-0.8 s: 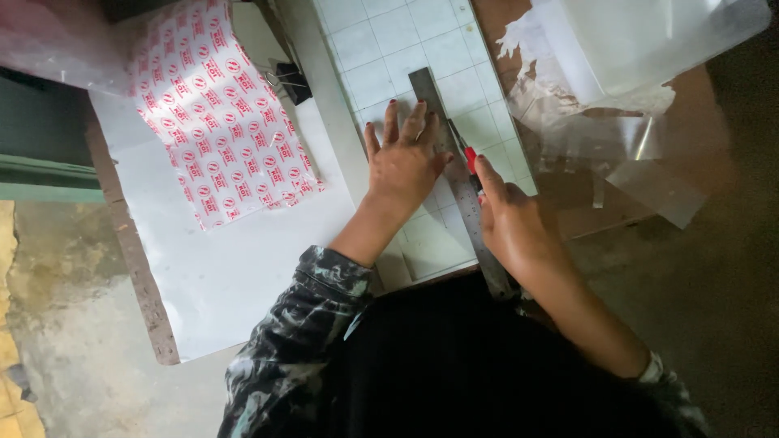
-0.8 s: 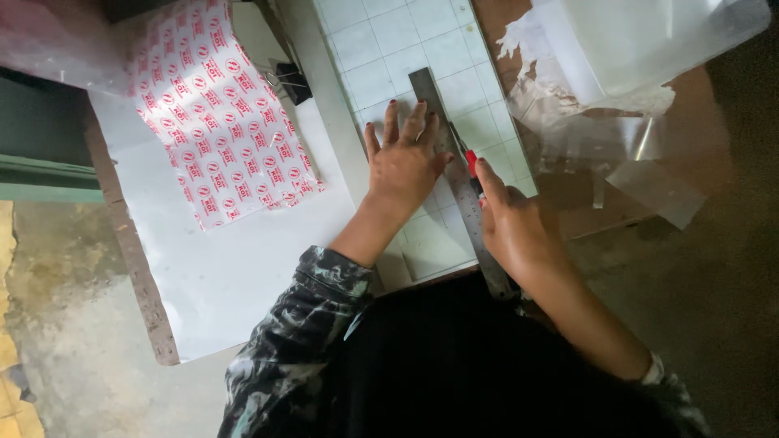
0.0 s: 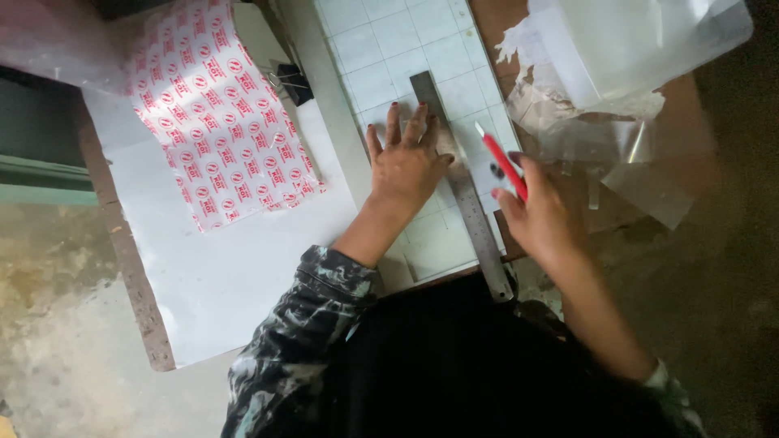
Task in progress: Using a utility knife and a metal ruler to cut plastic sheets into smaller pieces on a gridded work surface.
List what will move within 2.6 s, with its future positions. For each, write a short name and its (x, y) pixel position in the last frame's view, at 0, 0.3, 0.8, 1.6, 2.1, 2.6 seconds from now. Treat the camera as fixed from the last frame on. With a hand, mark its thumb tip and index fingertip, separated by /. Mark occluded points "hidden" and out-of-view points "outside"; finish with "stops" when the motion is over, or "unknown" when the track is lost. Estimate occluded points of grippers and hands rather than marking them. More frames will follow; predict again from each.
red utility knife: (503, 163) (465, 110) (599, 10) (570, 239) (723, 267) (745, 303)
metal ruler: (461, 186) (464, 187) (463, 188) (474, 176) (664, 131) (730, 162)
clear plastic piece: hidden (485, 116) outside hidden hidden hidden
clear plastic piece: hidden hidden hidden hidden (446, 128) (515, 52)
left hand: (447, 160)/(435, 121) (448, 160)/(437, 121) (449, 159)/(435, 118) (441, 143)/(420, 102) (442, 136)/(437, 132) (514, 76)/(508, 31)
right hand: (500, 197)/(512, 160) (478, 155)/(486, 121) (570, 68)/(583, 31) (530, 276)/(539, 265) (642, 265)/(675, 265) (679, 282)/(706, 298)

